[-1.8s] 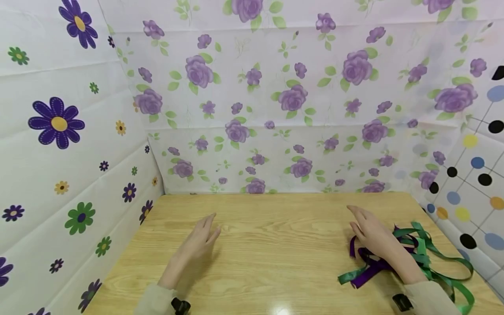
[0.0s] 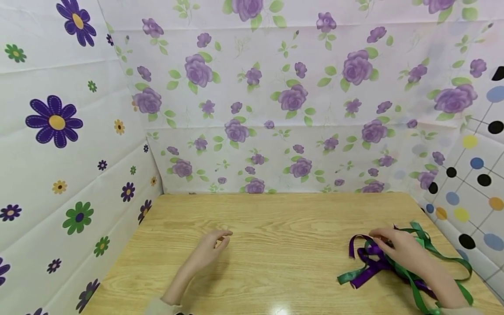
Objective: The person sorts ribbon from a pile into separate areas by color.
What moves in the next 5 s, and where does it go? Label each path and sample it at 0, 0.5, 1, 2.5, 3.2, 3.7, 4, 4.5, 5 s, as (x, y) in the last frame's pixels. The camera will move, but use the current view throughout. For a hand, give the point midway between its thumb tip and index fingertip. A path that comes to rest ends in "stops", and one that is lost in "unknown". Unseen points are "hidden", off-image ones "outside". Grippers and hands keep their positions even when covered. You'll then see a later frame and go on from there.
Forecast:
light green ribbon: (417, 290) (417, 290) (420, 283) (351, 263) (324, 243) (318, 232) (308, 228) (296, 224) (288, 224)
left hand: (229, 234) (240, 245) (250, 250) (319, 245) (294, 243) (260, 237) (240, 231) (219, 225) (208, 223)
right hand: (364, 236) (381, 244) (390, 266) (341, 244) (336, 234) (348, 223) (351, 219) (354, 219) (358, 220)

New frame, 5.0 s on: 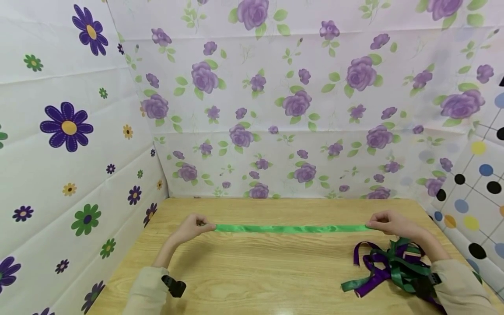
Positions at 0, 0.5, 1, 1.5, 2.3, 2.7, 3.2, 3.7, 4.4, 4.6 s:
light green ribbon: (291, 228) (289, 224) stops
left hand: (211, 227) (204, 217) (198, 215) (193, 211) (191, 210) (195, 211) (207, 214) (214, 217) (220, 221) (222, 222)
right hand: (363, 226) (366, 220) (368, 217) (366, 213) (370, 210) (367, 209) (362, 210) (362, 218) (363, 233) (365, 238)

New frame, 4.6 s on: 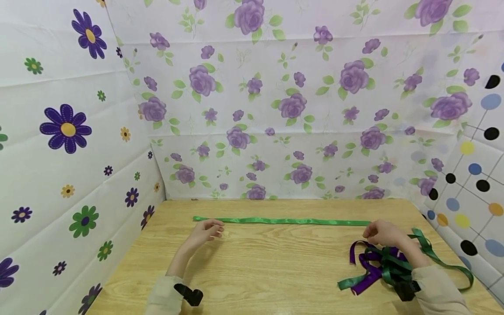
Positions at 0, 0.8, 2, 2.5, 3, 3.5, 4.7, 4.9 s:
dark green ribbon: hidden (382, 257) (334, 242) (322, 242) (304, 237) (293, 232) (278, 231) (275, 230)
left hand: (220, 223) (230, 227) (278, 233) (286, 244) (266, 240) (243, 233) (209, 228) (206, 224)
right hand: (360, 237) (367, 243) (308, 233) (294, 234) (308, 233) (325, 228) (337, 227) (336, 226)

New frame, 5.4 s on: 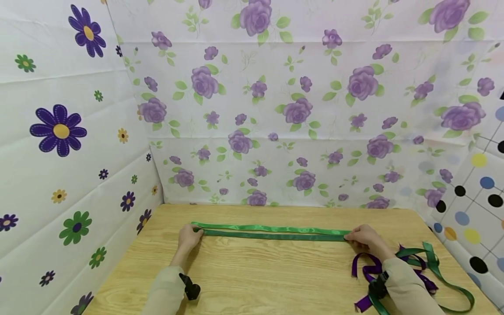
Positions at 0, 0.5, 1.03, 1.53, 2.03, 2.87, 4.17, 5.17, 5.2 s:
dark green ribbon: (449, 284) (449, 284) (449, 284) (449, 284) (449, 284) hidden (359, 267) (323, 261) (322, 261)
left hand: (200, 227) (201, 227) (194, 225) (202, 220) (222, 227) (252, 256) (320, 243) (263, 238) (262, 237)
right hand: (340, 237) (342, 235) (347, 230) (354, 224) (363, 237) unknown

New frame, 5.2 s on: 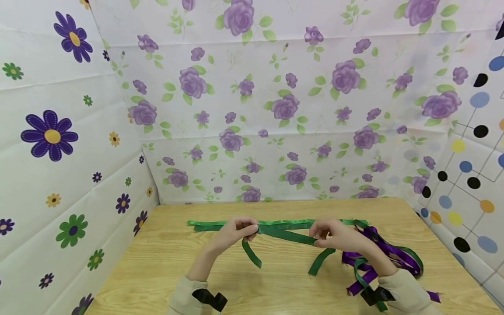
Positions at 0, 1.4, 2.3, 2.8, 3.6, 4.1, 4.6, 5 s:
dark green ribbon: (291, 236) (271, 231) stops
left hand: (254, 230) (210, 231) (201, 232) (197, 230) (191, 227) (198, 227) (202, 229) (208, 229)
right hand: (307, 238) (326, 225) (339, 229) (344, 226) (350, 220) (351, 227) (355, 237) (365, 250)

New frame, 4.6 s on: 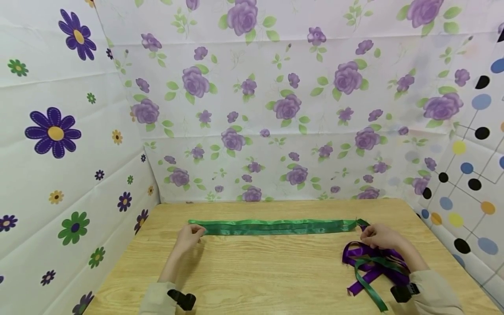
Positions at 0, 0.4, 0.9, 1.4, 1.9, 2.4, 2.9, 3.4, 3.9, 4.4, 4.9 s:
dark green ribbon: (374, 260) (374, 260) (376, 261) (357, 241) (329, 250) (316, 256) (299, 258) (287, 241) (272, 241) (268, 239) (270, 237)
left hand: (203, 228) (209, 228) (224, 236) (256, 244) (295, 232) (285, 246) (268, 246) (230, 233) (206, 235) (194, 236) (194, 235)
right hand: (356, 237) (366, 251) (372, 257) (351, 240) (313, 242) (299, 247) (302, 264) (316, 246) (326, 239) (333, 237) (343, 236)

